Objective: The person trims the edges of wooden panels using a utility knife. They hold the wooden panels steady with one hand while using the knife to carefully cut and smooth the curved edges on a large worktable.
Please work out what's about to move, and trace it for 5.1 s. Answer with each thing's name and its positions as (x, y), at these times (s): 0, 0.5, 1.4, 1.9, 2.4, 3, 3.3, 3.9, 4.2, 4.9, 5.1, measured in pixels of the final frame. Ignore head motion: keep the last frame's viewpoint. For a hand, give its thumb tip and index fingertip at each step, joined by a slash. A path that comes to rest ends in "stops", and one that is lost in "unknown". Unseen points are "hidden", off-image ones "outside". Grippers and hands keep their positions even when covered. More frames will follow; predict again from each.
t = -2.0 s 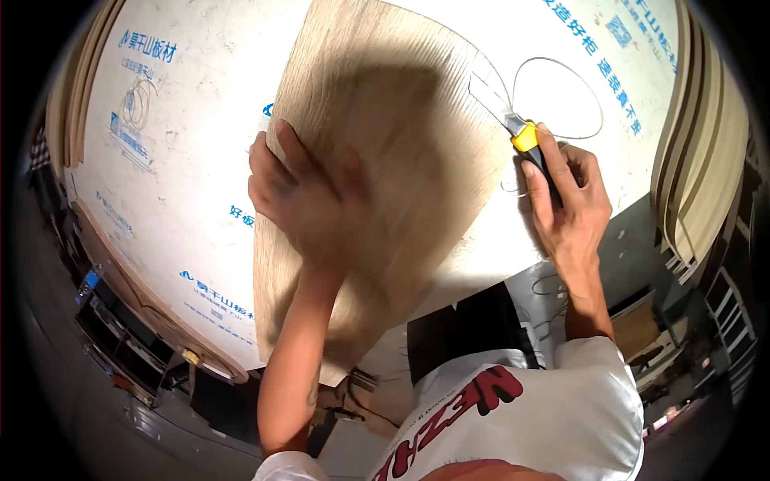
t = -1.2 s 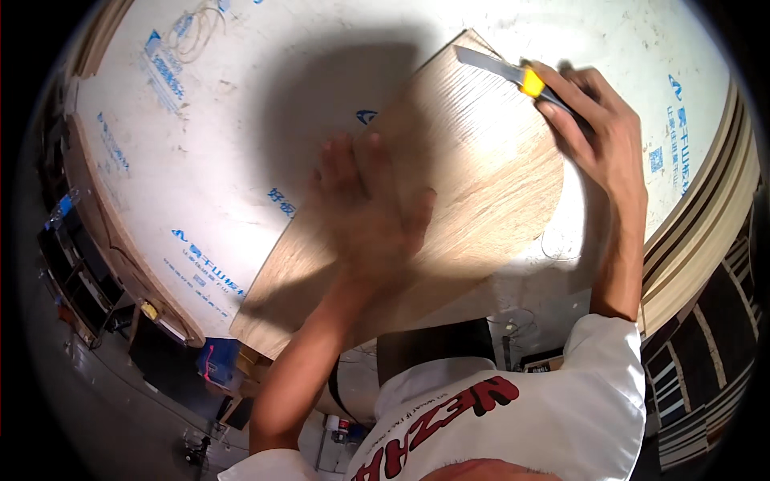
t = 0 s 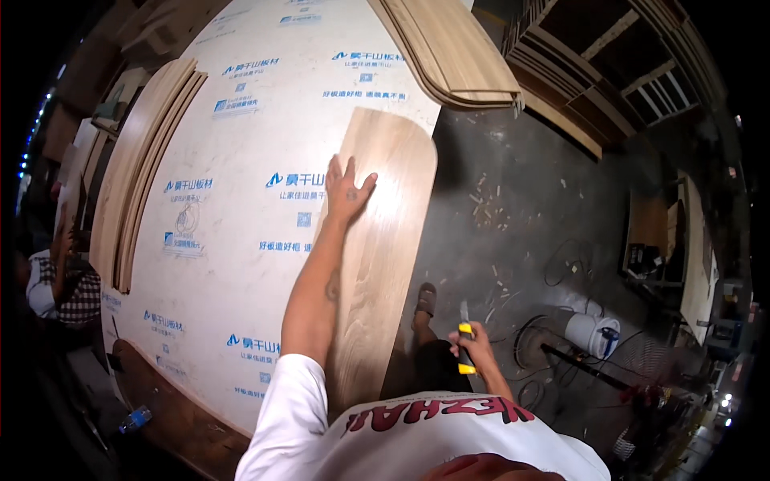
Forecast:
yellow and black utility knife: (464, 345) (457, 259) (440, 279) (380, 417) (459, 271) (473, 231) (406, 378) (426, 317) (468, 182) (397, 376) (375, 455)
left hand: (372, 180)/(345, 160) (313, 319)/(296, 300) (319, 313)/(299, 294) (320, 307)/(298, 289) (315, 311)/(294, 294) (321, 313)/(301, 296) (319, 308)/(299, 290) (310, 313)/(290, 297) (312, 316)/(294, 299) (310, 311)/(290, 295) (327, 307)/(303, 288)
right hand: (457, 335)/(462, 326) (465, 232)/(469, 218) (439, 277)/(431, 262) (361, 427)/(353, 421) (458, 274)/(455, 258) (467, 219)/(455, 205) (390, 376)/(378, 367) (428, 315)/(427, 304) (470, 178)/(473, 164) (383, 374)/(374, 367) (356, 451)/(341, 447)

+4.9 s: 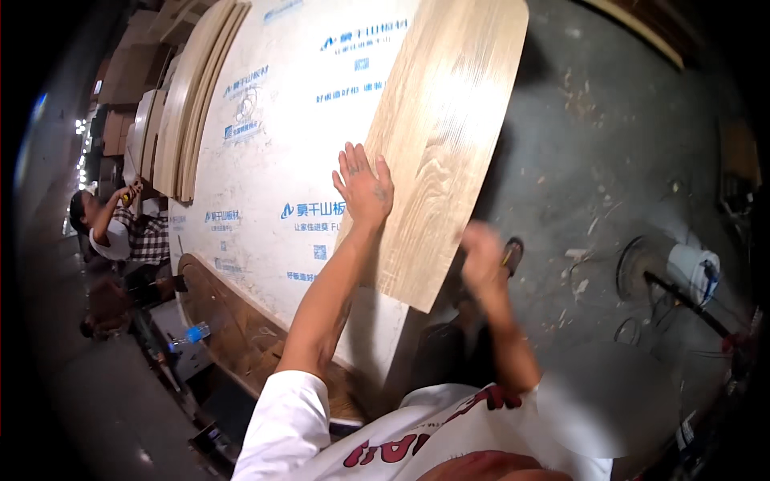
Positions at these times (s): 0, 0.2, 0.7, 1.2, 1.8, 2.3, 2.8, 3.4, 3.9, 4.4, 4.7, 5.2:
wooden panel with rounded corner: (439, 126) (439, 126) (460, 123) (453, 123) (466, 130) (404, 181) (445, 161) (451, 157) stops
yellow and black utility knife: (491, 250) (450, 370) (595, 327) (555, 66) (613, 100) (572, 263) (577, 161) (560, 85) (560, 86) (579, 189) (576, 135) (507, 241)
left hand: (384, 159)/(361, 145) (404, 151)/(374, 131) (470, 237)/(481, 201) (456, 268)/(431, 249) (373, 273)/(379, 267) (473, 112)/(457, 92) (474, 101)/(459, 80) (469, 96)/(449, 77) (467, 95)/(449, 74) (467, 92)/(446, 74) (472, 88)/(450, 69) (477, 87)/(456, 68)
right hand: (474, 246)/(463, 236) (428, 362)/(409, 353) (612, 302)/(606, 292) (544, 32)/(540, 36) (590, 57)/(593, 71) (571, 239)/(563, 239) (575, 144)/(569, 144) (551, 81)/(541, 69) (553, 83)/(540, 69) (571, 179)/(562, 168) (572, 135)/(564, 118) (484, 236)/(476, 221)

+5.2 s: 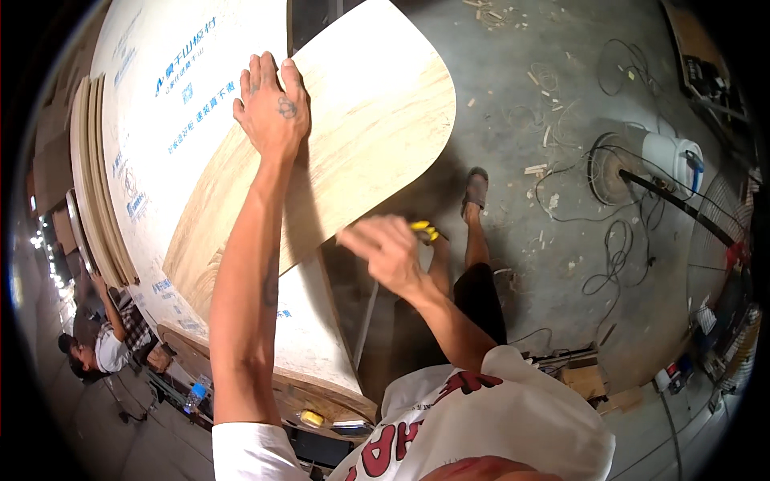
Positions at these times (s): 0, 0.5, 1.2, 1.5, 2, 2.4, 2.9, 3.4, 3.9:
wooden panel with rounded corner: (307, 156) (307, 156) (307, 156) (307, 156) (307, 156) (307, 156) (266, 180) (256, 191) (176, 208)
yellow and black utility knife: (403, 231) (449, 3) (462, 33) (503, 140) (480, 177) (477, 101) (459, 282) (560, 261) (449, 25)
left hand: (294, 63)/(269, 52) (297, 67)/(269, 57) (290, 73)/(263, 63) (293, 69)/(264, 60) (290, 67)/(265, 59) (291, 67)/(265, 58) (366, 117)/(349, 75) (409, 163)/(430, 104) (282, 45)/(271, 27)
right hand: (374, 235)/(353, 226) (429, 2)/outside (431, 42)/(403, 37) (477, 149)/(446, 144) (450, 178)/(424, 158) (473, 99)/(455, 76) (450, 261)/(441, 238) (555, 224)/(552, 221) (422, 38)/(404, 18)

